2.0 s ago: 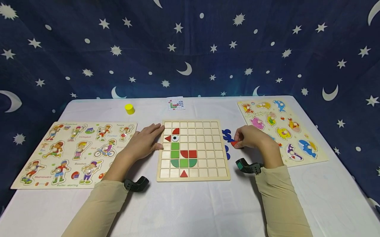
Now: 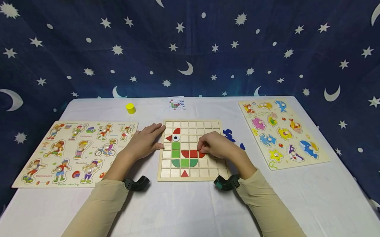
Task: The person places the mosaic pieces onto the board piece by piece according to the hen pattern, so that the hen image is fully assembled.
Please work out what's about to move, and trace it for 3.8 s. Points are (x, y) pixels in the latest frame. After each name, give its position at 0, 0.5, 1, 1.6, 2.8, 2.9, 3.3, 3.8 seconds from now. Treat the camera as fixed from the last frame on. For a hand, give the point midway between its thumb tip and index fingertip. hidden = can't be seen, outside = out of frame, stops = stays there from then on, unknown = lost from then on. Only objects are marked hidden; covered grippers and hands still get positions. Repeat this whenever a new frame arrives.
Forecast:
blue semicircle mosaic piece: (229, 132) (229, 132) (229, 132) hidden (229, 131) (229, 130) (228, 128) (215, 137)
right hand: (201, 153) (201, 153) (205, 154) (214, 143) (231, 132) (232, 131) (229, 129) (217, 135)

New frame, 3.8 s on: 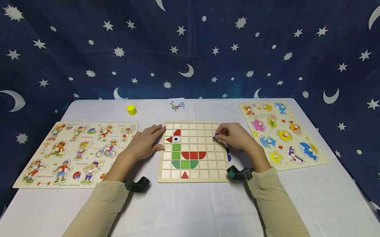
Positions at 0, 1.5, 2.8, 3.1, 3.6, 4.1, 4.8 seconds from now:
blue semicircle mosaic piece: (215, 138) (202, 149) stops
blue semicircle mosaic piece: (225, 134) (225, 134) (225, 134) (225, 134) (225, 134) (225, 134) (214, 136)
right hand: (217, 137) (203, 149) (208, 143) (227, 133) (227, 134) (227, 134) (216, 136)

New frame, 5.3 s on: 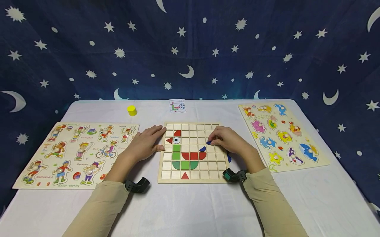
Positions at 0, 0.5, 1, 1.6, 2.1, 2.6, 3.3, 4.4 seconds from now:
right hand: (211, 143) (210, 142) (210, 142) (225, 136) (231, 141) (233, 140) (234, 142) (234, 139)

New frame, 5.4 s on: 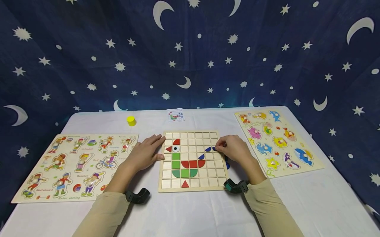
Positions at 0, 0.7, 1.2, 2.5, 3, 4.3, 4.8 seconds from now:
blue semicircle mosaic piece: hidden hidden hidden (240, 155) (239, 153) (210, 156) (210, 157)
right hand: (217, 149) (217, 149) (209, 148) (239, 152) (241, 155) (212, 156) (210, 157)

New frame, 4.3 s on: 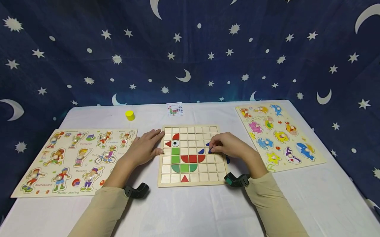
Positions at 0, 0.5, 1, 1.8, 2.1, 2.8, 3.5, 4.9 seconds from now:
blue semicircle mosaic piece: (230, 145) (230, 145) (230, 145) (230, 145) (230, 145) (229, 143) (228, 142) (217, 151)
right hand: (212, 151) (210, 152) (210, 152) (223, 144) (230, 145) (231, 145) (232, 143) (220, 152)

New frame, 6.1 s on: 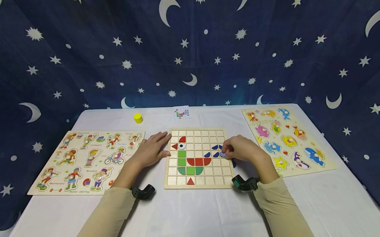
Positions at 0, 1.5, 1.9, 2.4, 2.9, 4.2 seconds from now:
blue semicircle mosaic piece: (231, 145) (231, 145) (231, 145) (230, 144) (233, 145) (219, 157)
right hand: (227, 157) (226, 157) (235, 146) (232, 146) (234, 147) (221, 159)

